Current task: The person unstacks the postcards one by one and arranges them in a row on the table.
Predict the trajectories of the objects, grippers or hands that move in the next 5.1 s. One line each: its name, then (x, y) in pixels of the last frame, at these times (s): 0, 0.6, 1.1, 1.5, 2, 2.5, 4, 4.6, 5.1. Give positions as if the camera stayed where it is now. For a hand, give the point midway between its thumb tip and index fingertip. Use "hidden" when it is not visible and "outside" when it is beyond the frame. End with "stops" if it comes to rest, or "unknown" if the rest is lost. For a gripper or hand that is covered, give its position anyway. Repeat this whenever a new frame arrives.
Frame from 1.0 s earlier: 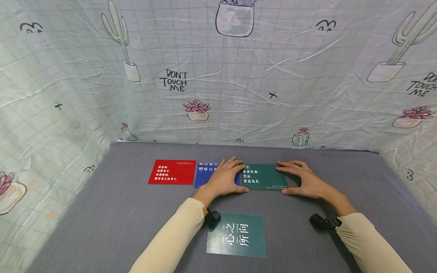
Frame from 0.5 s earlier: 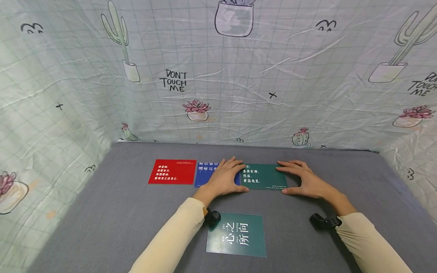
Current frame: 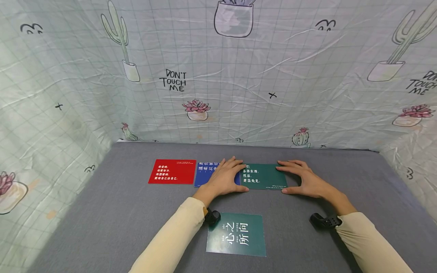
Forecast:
left hand: (246, 178) (245, 175) (241, 185) (227, 207) (217, 227) (217, 232) (217, 232) (218, 234) (217, 227)

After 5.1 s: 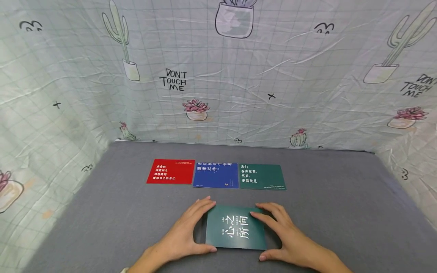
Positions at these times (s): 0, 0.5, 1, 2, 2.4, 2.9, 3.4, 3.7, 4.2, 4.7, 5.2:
teal postcard with large white characters: (236, 227) (243, 216) (255, 210) (281, 187) (291, 182) (301, 176) (308, 175) (309, 175) (309, 177) stops
left hand: (215, 227) (221, 219) (231, 213) (260, 190) (271, 183) (282, 176) (289, 175) (292, 175) (292, 178) unknown
right hand: (254, 235) (261, 223) (274, 215) (298, 192) (308, 186) (316, 181) (321, 178) (322, 179) (323, 180) stops

